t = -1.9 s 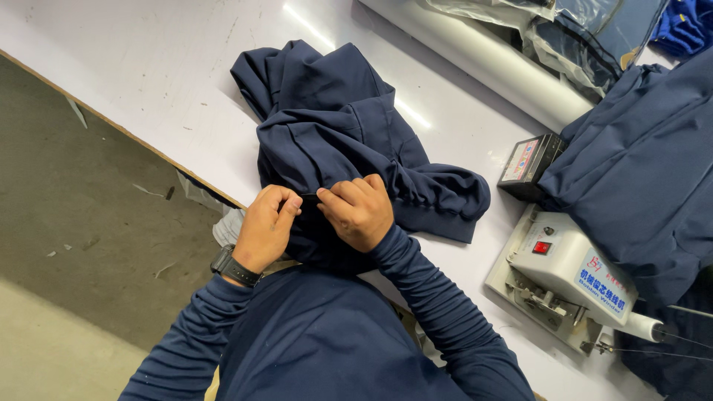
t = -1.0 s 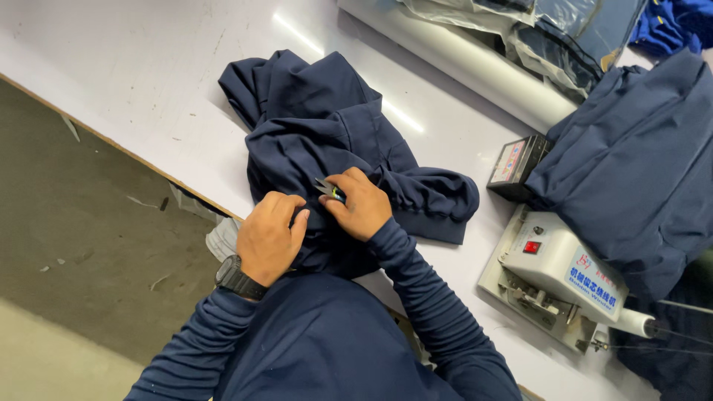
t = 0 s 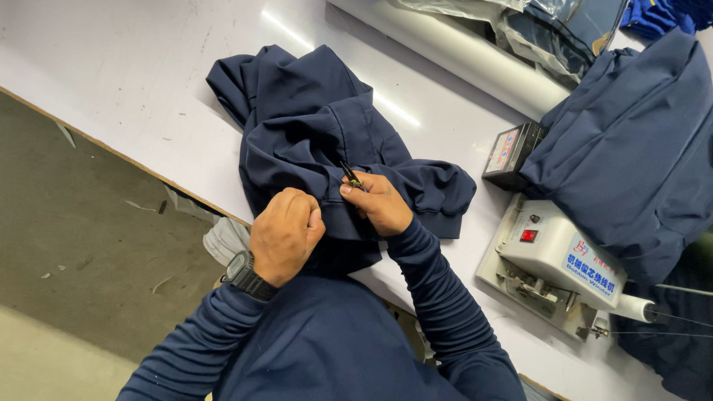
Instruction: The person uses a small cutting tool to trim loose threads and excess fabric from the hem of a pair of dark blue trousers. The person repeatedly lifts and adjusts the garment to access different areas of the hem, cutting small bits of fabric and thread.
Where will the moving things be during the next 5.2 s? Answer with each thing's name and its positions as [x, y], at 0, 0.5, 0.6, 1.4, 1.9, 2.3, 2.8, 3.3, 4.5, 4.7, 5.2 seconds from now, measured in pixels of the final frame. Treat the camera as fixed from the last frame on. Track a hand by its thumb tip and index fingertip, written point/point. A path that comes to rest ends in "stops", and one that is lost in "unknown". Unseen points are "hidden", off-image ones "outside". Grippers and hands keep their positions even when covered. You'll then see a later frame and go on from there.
dark blue trousers: [323, 154] [321, 155] [320, 156] [339, 174] [334, 182] [338, 183] [339, 178] [341, 181] [338, 173] stops
small black and yellow thread snips: [352, 178] [360, 199] [328, 237] [390, 266] [391, 188] [364, 171] [372, 166] [376, 168] [365, 194] stops
left hand: [318, 209]/[314, 205] [224, 229]/[208, 233] [206, 245]/[185, 239] [332, 129]/[335, 119] [300, 156]/[287, 166] [311, 163]/[305, 164] [345, 185]/[337, 169] [315, 188]/[320, 198] [343, 193]/[347, 175] stops
right hand: [342, 187]/[347, 197] [339, 207]/[337, 203] [329, 237]/[319, 220] [378, 263]/[391, 249] [377, 186]/[374, 167] [337, 187]/[337, 179] [355, 173]/[345, 174] [359, 175]/[352, 177] [360, 204]/[368, 187] [357, 205]/[366, 187] [357, 205]/[365, 192]

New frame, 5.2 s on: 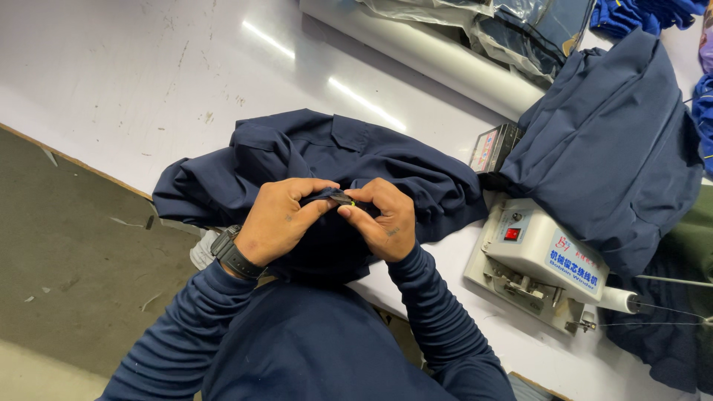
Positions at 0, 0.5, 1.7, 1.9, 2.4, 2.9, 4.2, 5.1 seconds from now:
dark blue trousers: [317, 176] [318, 174] [314, 186] [316, 187] [319, 191] [322, 190] [317, 190] [313, 194]
small black and yellow thread snips: [348, 202] [346, 199] [369, 180] [370, 182] [412, 161] [417, 149] [425, 164] [379, 186]
left hand: [328, 200]/[333, 184] [330, 199]/[336, 184] [294, 227]/[288, 209] [270, 183]/[267, 151] [317, 181]/[318, 164] [267, 130]/[278, 139] [239, 114]/[249, 130] [296, 136]/[309, 148]
right hand: [341, 209]/[348, 196] [340, 208]/[346, 197] [356, 187]/[356, 173] [356, 192]/[356, 180] [401, 172]/[394, 154] [407, 154]/[400, 150] [403, 162]/[403, 163] [345, 193]/[358, 172]

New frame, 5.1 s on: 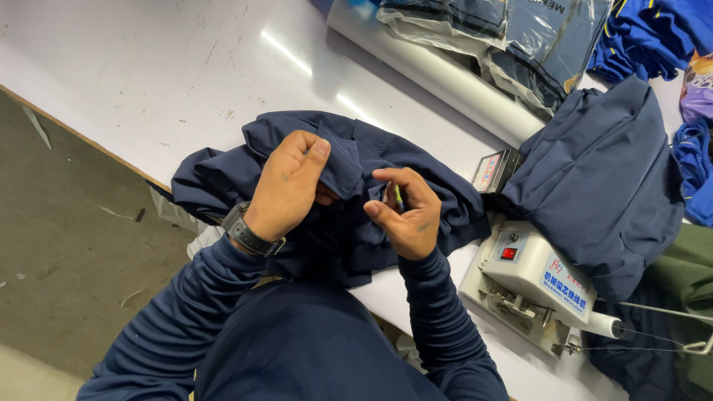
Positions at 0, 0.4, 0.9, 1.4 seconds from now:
small black and yellow thread snips: [396, 196] [421, 188] [408, 196] [409, 223]
left hand: [323, 142]/[332, 154] [320, 143]/[328, 153] [349, 202]/[354, 184] [328, 226]/[326, 187]
right hand: [364, 200]/[376, 182] [402, 189]/[395, 195] [418, 198]/[377, 192] [385, 227]/[389, 212]

